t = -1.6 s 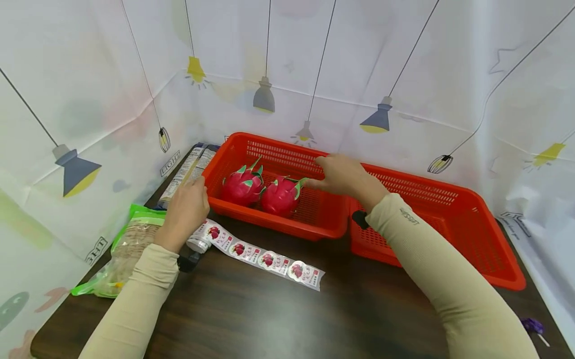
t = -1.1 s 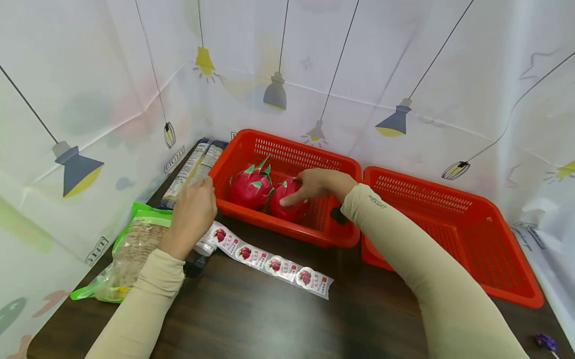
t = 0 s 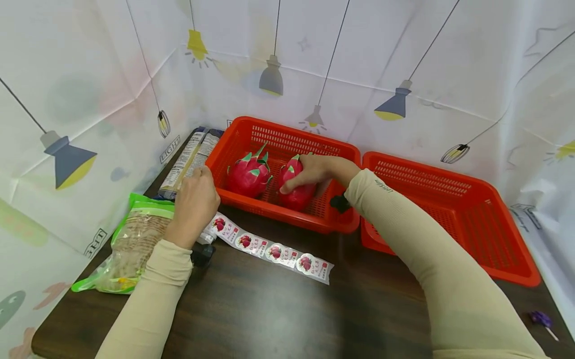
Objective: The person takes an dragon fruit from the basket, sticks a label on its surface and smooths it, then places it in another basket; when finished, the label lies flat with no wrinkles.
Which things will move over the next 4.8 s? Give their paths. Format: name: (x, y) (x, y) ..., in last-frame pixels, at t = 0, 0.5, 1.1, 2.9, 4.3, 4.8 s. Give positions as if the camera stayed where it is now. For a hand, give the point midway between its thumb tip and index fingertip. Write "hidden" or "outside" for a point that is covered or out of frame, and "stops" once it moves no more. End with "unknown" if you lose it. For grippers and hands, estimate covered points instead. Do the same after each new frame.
red dragon fruit with green tips: (297, 184) (338, 176) (390, 260) (382, 307) (375, 308) (375, 308)
white dragon fruit label sticker: (312, 266) (312, 266) (312, 266) (312, 266) (315, 260) (327, 255)
left hand: (221, 177) (223, 180) (223, 183) (258, 183) (303, 257) (312, 255)
right hand: (298, 181) (341, 174) (395, 263) (394, 293) (359, 252) (334, 252)

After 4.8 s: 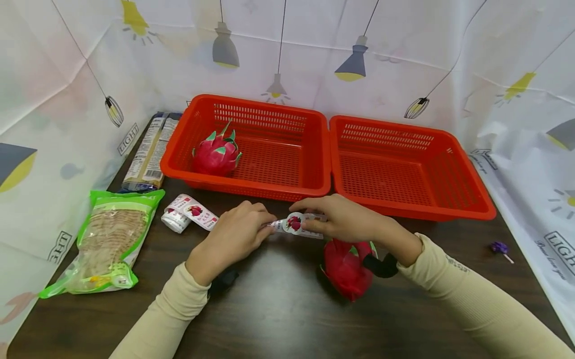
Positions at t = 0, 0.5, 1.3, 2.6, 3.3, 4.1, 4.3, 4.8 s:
roll of fruit labels with unrolled strip: (225, 223) (235, 220) (231, 238) (215, 227) (216, 228) (216, 227) (216, 227) (221, 229)
white dragon fruit label sticker: (301, 224) (299, 227) (296, 236) (378, 260) (366, 260) (361, 261) (357, 264) (356, 265)
white dragon fruit label sticker: hidden (265, 224) (262, 236) hidden hidden hidden hidden (256, 230)
left hand: (286, 226) (286, 222) (287, 222) (282, 224) (281, 222) (282, 219) (282, 219) (347, 235)
right hand: (306, 219) (305, 222) (303, 230) (395, 258) (381, 259) (372, 259) (367, 263) (364, 266)

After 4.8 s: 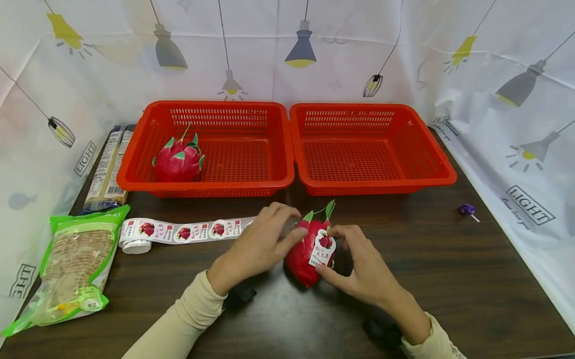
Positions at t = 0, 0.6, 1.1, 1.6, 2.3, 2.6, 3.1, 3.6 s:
red dragon fruit with green tips: (309, 250) (311, 250) (308, 248) (306, 248) (305, 258) (325, 225) (382, 136) (387, 156)
white dragon fruit label sticker: (323, 249) (320, 255) (316, 254) (314, 254) (307, 267) (326, 239) (388, 126) (398, 150)
left hand: (311, 222) (343, 244) (336, 245) (332, 244) (331, 253) (357, 220) (402, 127) (407, 151)
right hand: (332, 249) (341, 243) (451, 158) (452, 167) (451, 170) stops

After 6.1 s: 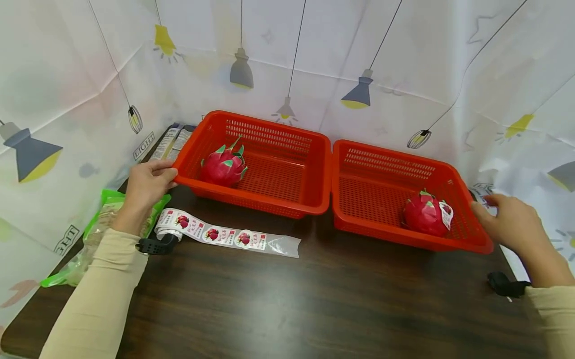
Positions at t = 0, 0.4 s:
right hand: (479, 203) (320, 138)

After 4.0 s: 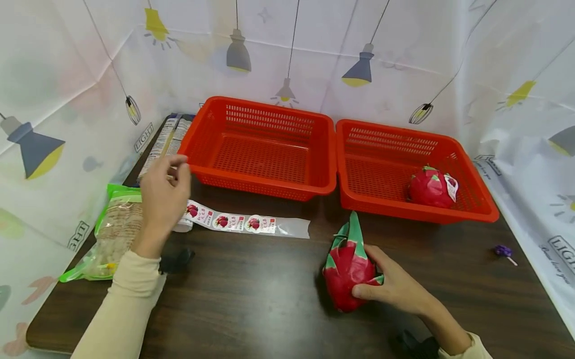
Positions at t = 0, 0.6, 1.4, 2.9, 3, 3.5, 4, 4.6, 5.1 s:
red dragon fruit with green tips: (349, 273) (349, 275) (338, 274) stops
roll of fruit labels with unrolled strip: (228, 222) (225, 221) (221, 217) (227, 223) (225, 224) (226, 228) (219, 227) (213, 214) (220, 213)
white dragon fruit label sticker: (260, 224) (261, 224) (255, 222) (263, 233) (261, 234) (262, 233) (263, 226) (348, 227) (382, 251)
left hand: (214, 172) (251, 224) (247, 220) (252, 204) (258, 209) (259, 217) (257, 215) (251, 210) (252, 210)
right hand: (360, 261) (358, 260) (350, 256) (271, 225) (270, 225) (270, 224) (279, 221) (364, 218) (399, 247)

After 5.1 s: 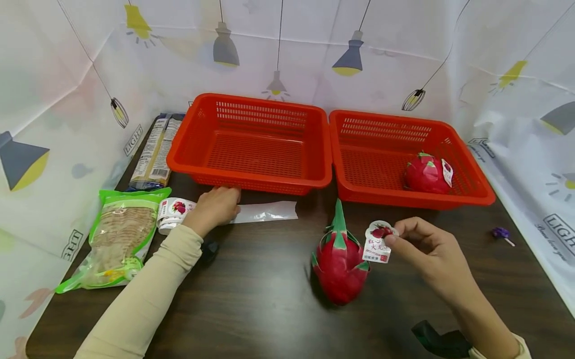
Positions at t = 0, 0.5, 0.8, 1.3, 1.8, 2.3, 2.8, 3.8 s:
roll of fruit labels with unrolled strip: (216, 212) (216, 211) (216, 211) (216, 212) (216, 211) (228, 216) stops
white dragon fruit label sticker: (378, 242) (342, 269) (335, 264) (336, 263) (338, 262) (342, 265) (349, 264) (346, 262)
left hand: (248, 207) (248, 204) (248, 203) (248, 203) (249, 204) (351, 249) (373, 257) (371, 263)
right hand: (395, 237) (364, 263) (356, 257) (350, 254) (348, 263) (366, 259) (434, 233) (498, 192)

